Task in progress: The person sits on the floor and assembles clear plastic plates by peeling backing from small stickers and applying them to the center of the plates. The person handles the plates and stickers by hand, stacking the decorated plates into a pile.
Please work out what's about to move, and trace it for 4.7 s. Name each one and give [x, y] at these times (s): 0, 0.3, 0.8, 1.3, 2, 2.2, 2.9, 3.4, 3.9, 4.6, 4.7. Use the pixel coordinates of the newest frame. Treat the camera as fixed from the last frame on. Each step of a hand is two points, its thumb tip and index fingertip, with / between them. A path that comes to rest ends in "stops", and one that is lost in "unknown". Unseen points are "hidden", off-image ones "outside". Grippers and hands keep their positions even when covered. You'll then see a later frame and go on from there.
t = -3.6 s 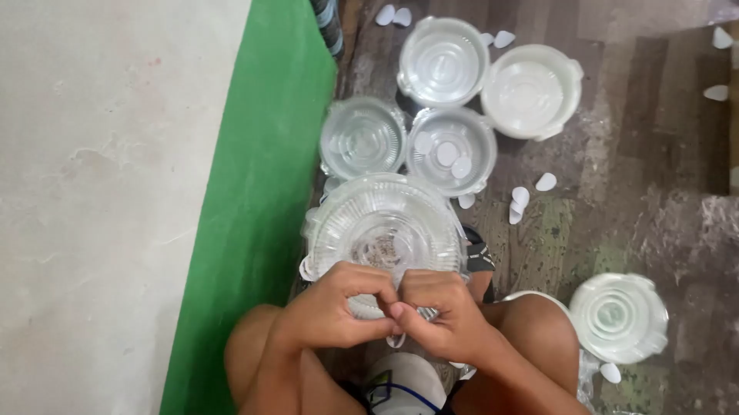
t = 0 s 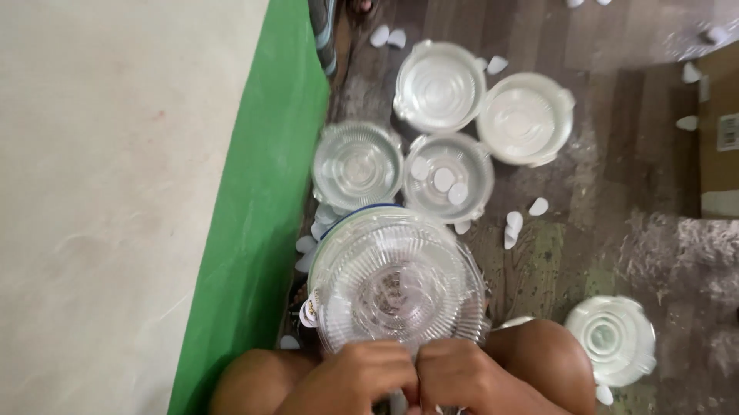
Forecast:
round Happy New Year sticker: [413, 398] outside outside outside outside outside [440, 403] [438, 395] [437, 398] [430, 391] [428, 389]
left hand: outside/[408, 408] outside outside outside outside outside outside [446, 405]/outside [442, 408]/outside [432, 402]/outside [431, 401]/outside
right hand: [410, 410]/[438, 412] outside outside outside outside outside [444, 407]/[435, 406] [437, 400]/[431, 395] stops

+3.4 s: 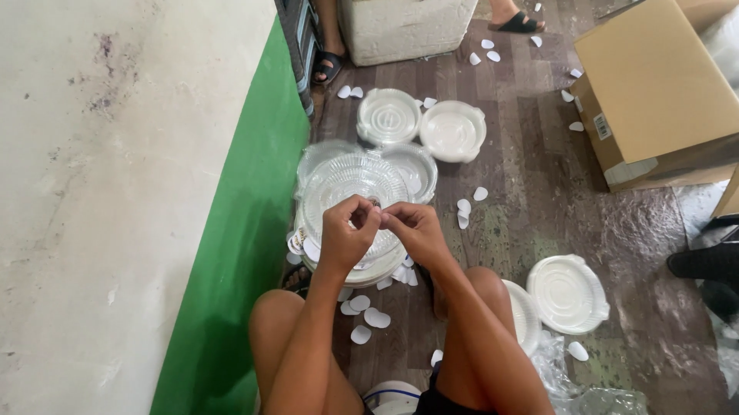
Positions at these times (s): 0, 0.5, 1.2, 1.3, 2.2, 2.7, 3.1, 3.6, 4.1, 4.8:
round Happy New Year sticker: [375, 207] [372, 201] [368, 198] [367, 198] [374, 201] [379, 210] [377, 208] [375, 211] [394, 201] [396, 199]
left hand: [379, 208]/[378, 220] [373, 200]/[376, 213] [368, 200]/[368, 214] [368, 201]/[367, 215] [374, 205]/[374, 217] [381, 217]/[377, 216] [377, 213]/[376, 217] [378, 211]/[376, 217] [399, 210]/[397, 217] [403, 209]/[402, 215]
right hand: [376, 215]/[373, 214] [371, 210]/[370, 210] [373, 213]/[370, 207] [372, 213]/[370, 207] [379, 215]/[381, 218] [382, 219]/[384, 221] [381, 219]/[382, 220] [392, 215]/[391, 204] [405, 212]/[403, 207] [406, 210]/[406, 206]

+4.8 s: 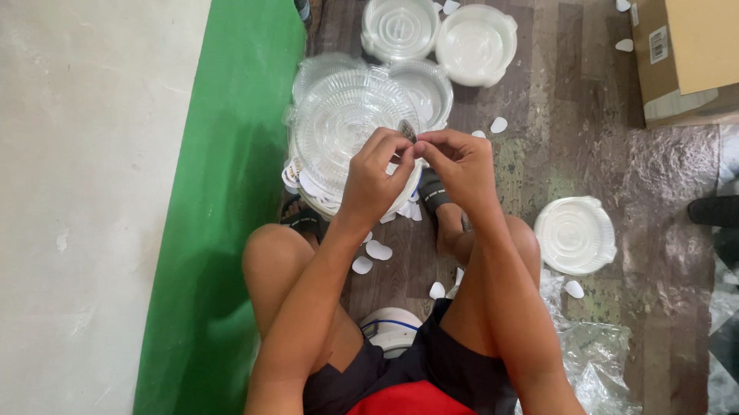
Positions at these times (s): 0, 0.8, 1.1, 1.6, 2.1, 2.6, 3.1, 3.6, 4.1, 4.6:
round Happy New Year sticker: [406, 131] [368, 118] [314, 110] [293, 120] [300, 127] [391, 167] [482, 119] [451, 136] [447, 112] [413, 130]
white sticker backing paper: hidden [440, 128] [514, 118] hidden hidden hidden hidden hidden hidden hidden
clear ribbed plastic plate: [354, 130] [354, 130] [354, 130] [354, 130] [354, 130] [354, 130] [354, 130] [354, 130] [354, 130] [351, 150]
left hand: [413, 145]/[411, 153] [352, 123]/[354, 131] [296, 120]/[299, 129] [275, 132]/[278, 134] [291, 139]/[293, 146] [405, 171]/[398, 176] [294, 133]/[250, 133] [291, 119]/[277, 99] [289, 115]/[285, 119] [292, 142]/[286, 145]
right hand: [417, 145]/[417, 141] [456, 138]/[449, 143] [520, 126]/[521, 134] [409, 143]/[431, 119] [423, 143]/[421, 139] [408, 159]/[407, 167] [504, 118]/[496, 127] [470, 131]/[465, 137] [465, 116]/[459, 121] [436, 130]/[429, 137]

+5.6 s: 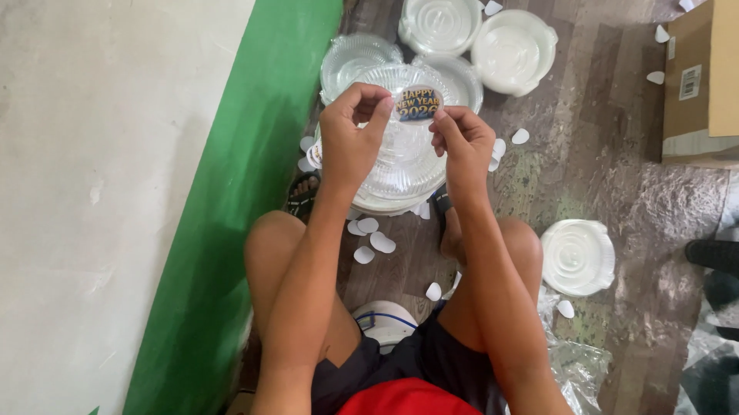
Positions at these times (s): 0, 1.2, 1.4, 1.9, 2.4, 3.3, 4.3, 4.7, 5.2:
round Happy New Year sticker: [418, 104] [406, 111] [406, 112] [400, 121] [398, 124] [399, 124] [407, 125] [406, 126] [415, 132]
clear ribbed plastic plate: [390, 130] [390, 130] [390, 130] [390, 130] [390, 130] [390, 130] [398, 131] [401, 131] [408, 140]
left hand: [391, 98]/[391, 98] [384, 107]/[381, 99] [384, 107]/[381, 99] [381, 124]/[376, 121] [380, 124]/[376, 126] [383, 126]/[375, 128] [425, 167]/[420, 127] [364, 136]/[346, 105] [369, 136]/[334, 122]
right hand: [441, 114]/[433, 116] [440, 112]/[432, 117] [434, 113]/[429, 118] [426, 120]/[423, 128] [420, 126]/[420, 132] [420, 127]/[421, 133] [423, 126]/[444, 105] [431, 121]/[473, 108] [441, 140]/[467, 128]

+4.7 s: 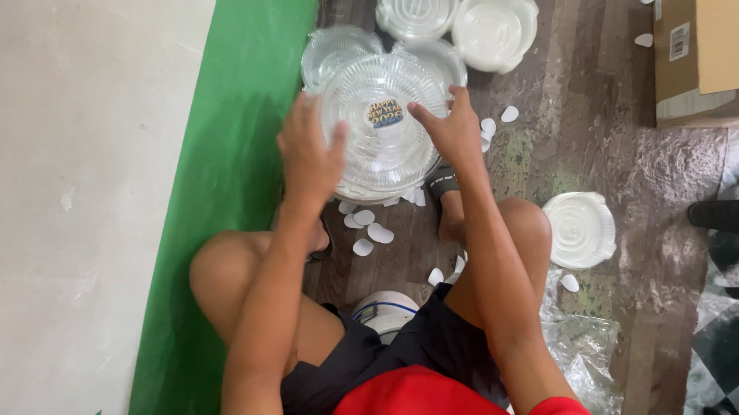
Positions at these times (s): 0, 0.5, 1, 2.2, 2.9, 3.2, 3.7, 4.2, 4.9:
round Happy New Year sticker: [385, 113] [394, 118] [398, 92] [453, 13] hidden hidden hidden hidden hidden
clear ribbed plastic plate: [381, 119] [388, 127] [394, 95] [454, 10] [432, 66] [427, 73] stops
clear ribbed plastic plate: hidden hidden hidden outside [343, 32] [345, 43] stops
clear ribbed plastic plate: hidden hidden hidden [370, 111] [370, 111] [369, 117] [378, 119] [377, 128] [376, 125]
left hand: [343, 127]/[322, 98] [347, 126]/[314, 116] [310, 85]/[303, 74] [325, 54]/[318, 47] [311, 51]/[300, 53] [333, 83]/[316, 81] [359, 117]/[326, 104] [351, 124]/[320, 123] [324, 99]/[317, 118]
right hand: [410, 105]/[452, 89] [419, 123]/[447, 109] [484, 149]/[498, 79] [467, 53]/[470, 53] [438, 85]/[458, 94] [442, 69]/[450, 68] [419, 135]/[439, 120] [420, 133]/[442, 125] [440, 108]/[441, 111]

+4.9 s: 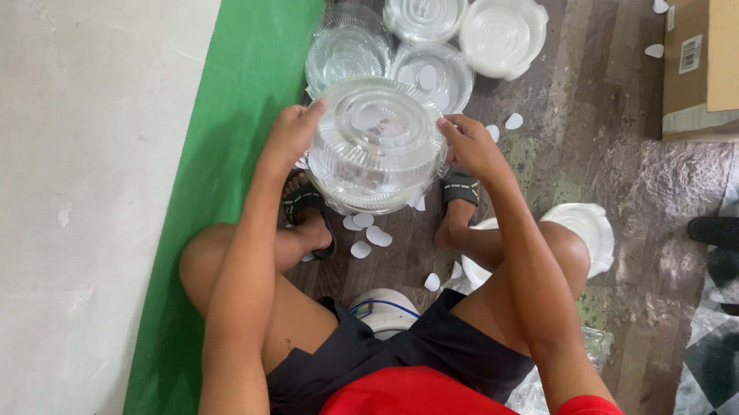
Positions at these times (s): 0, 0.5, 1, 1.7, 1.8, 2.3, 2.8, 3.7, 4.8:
clear ribbed plastic plate: [375, 133] [382, 139] [406, 146] [415, 143] [416, 143] [423, 141] [420, 142] [410, 132] [450, 108]
clear ribbed plastic plate: hidden [345, 135] [341, 135] [349, 128] [348, 127] [348, 121] [345, 121] [341, 115] [354, 105]
left hand: [324, 105]/[317, 123] [342, 114]/[362, 109] [388, 115]/[400, 105] [401, 122]/[411, 102] [403, 126]/[410, 102] [413, 137]/[416, 100] [407, 142]/[411, 100] [404, 149]/[394, 95] [362, 140]/[364, 98]
right hand: [440, 120]/[442, 121] [354, 198]/[377, 117] [389, 169]/[415, 107] [406, 163]/[426, 102] [407, 163]/[426, 103] [414, 162]/[434, 103] [411, 163]/[429, 104] [406, 157]/[419, 94] [463, 126]/[471, 134]

